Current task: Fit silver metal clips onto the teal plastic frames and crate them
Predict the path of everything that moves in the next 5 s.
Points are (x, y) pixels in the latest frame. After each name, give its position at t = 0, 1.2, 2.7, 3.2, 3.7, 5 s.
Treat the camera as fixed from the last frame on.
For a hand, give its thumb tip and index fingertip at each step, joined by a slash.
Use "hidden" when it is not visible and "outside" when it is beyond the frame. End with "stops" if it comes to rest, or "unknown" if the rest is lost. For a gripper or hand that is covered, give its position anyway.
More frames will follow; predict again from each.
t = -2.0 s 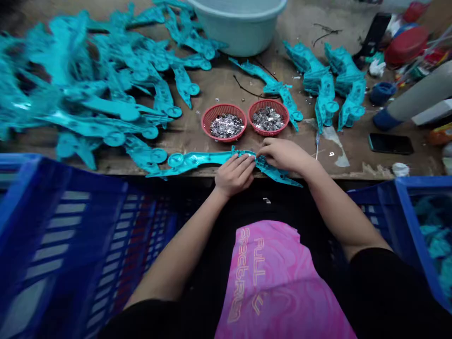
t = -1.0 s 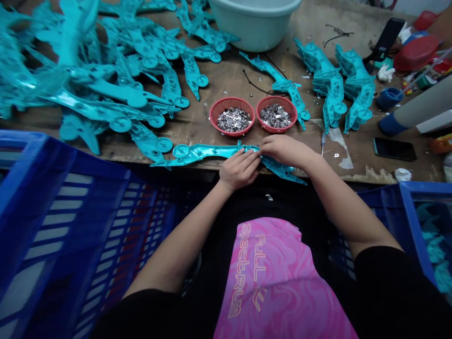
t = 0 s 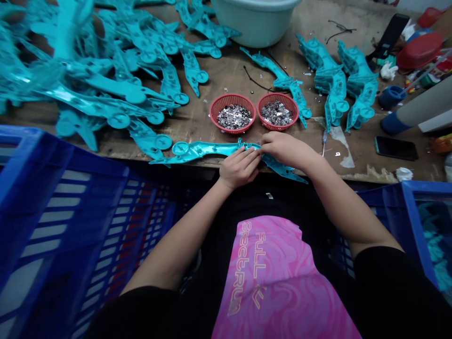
teal plastic frame: (230, 149) (260, 153) (262, 154) (236, 152) stops
small screwdriver: (325, 140) (315, 144) (281, 131) (266, 138) (263, 146) (263, 147)
left hand: (257, 169)/(264, 158) (265, 163)/(270, 145) (284, 144)/(274, 150) (258, 168)/(269, 159) stops
right hand: (265, 151)/(260, 153) (307, 145)/(303, 138) (278, 147)/(269, 146) (270, 148)/(265, 153) (269, 154)/(265, 158) (273, 153)/(267, 156)

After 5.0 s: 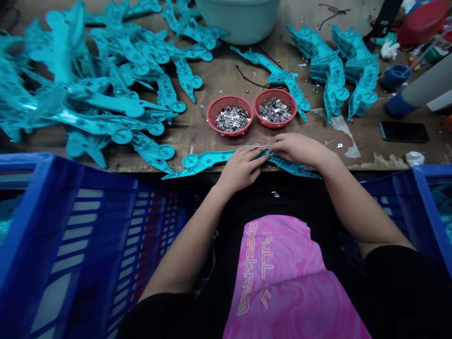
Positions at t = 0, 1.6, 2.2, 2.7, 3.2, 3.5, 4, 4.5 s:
teal plastic frame: (237, 154) (238, 159) (241, 154) (239, 156) (240, 157) (240, 155) (242, 156) (302, 8)
small screwdriver: (264, 146) (296, 146) (291, 147) (287, 149) hidden hidden hidden hidden
left hand: (259, 167)/(271, 157) (269, 162)/(276, 145) (269, 162)/(273, 144) (269, 162)/(273, 148) (269, 161)/(274, 146) (269, 162)/(274, 147) (265, 163)/(283, 151) (241, 153)/(257, 143)
right hand: (275, 151)/(269, 154) (301, 140)/(293, 140) (295, 130)/(287, 129) (292, 130)/(284, 129) (289, 133)/(283, 132) (284, 145)/(278, 146) (305, 139)/(301, 135) (306, 106)/(325, 66)

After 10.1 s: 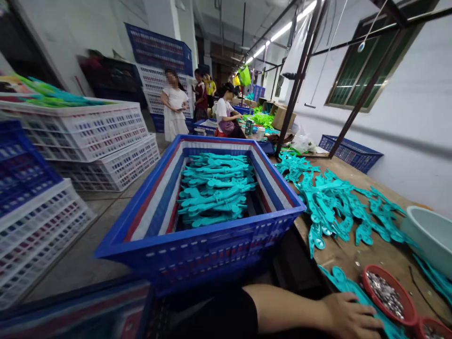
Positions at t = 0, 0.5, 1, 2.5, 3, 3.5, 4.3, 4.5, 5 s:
teal plastic frame: (367, 303) (399, 328) (399, 328) outside outside (386, 325) stops
silver metal clip: hidden hidden hidden hidden hidden hidden (403, 299) outside outside
left hand: outside outside outside outside outside (385, 281)/(383, 281) (403, 303)/(402, 302) outside outside

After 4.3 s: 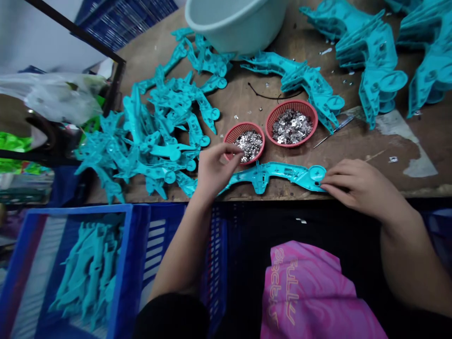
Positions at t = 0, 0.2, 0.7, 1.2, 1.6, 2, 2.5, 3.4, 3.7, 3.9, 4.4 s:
teal plastic frame: (260, 173) (260, 173) (260, 173) (260, 173) (258, 174) (259, 173) (260, 178) (264, 176) (270, 175) stops
small screwdriver: (337, 129) (337, 129) (337, 129) (337, 129) (337, 129) (337, 129) (334, 131) (293, 157) (353, 159) (373, 167) (361, 164)
silver metal clip: (242, 153) (285, 206) (286, 202) (284, 194) hidden hidden hidden hidden hidden hidden hidden
left hand: (243, 156)/(244, 156) (279, 204)/(279, 209) (289, 209)/(290, 208) (282, 206)/(291, 193) (286, 190)/(288, 175) (285, 191)/(288, 176) (287, 189)/(288, 172) (287, 186)/(287, 169) (286, 172)/(289, 165) (285, 167)/(291, 166) (284, 170)/(290, 171)
right hand: (324, 183)/(321, 184) (301, 203)/(291, 198) (292, 203)/(277, 203) (286, 190)/(281, 190) (285, 166)/(281, 171) (283, 169)/(280, 173) (342, 135)/(341, 127) (296, 166)/(296, 164) (341, 163)/(338, 159) (356, 164)/(352, 162) (350, 165)/(345, 161)

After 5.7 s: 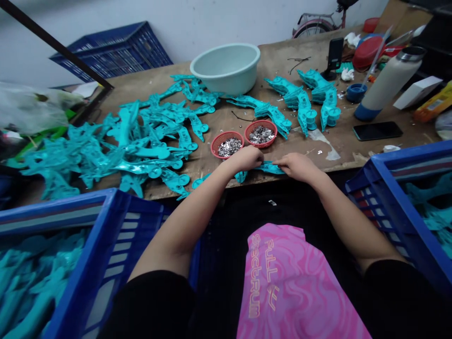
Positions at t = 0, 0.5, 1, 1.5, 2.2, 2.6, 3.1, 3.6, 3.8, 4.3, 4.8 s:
teal plastic frame: (247, 169) (247, 169) (244, 172) stops
small screwdriver: (277, 165) (276, 166) (305, 146) (304, 152) (298, 152) (298, 151) (299, 149) (299, 149) hidden hidden hidden
right hand: (280, 167)/(272, 164) (280, 168)/(271, 166) (305, 150)/(300, 146) (306, 153)/(303, 150) (294, 151)/(290, 150) (279, 152)/(275, 153) (250, 169)/(246, 167) (256, 170)/(249, 170) (259, 159)/(256, 162) (257, 161)/(255, 166) (256, 162)/(256, 166)

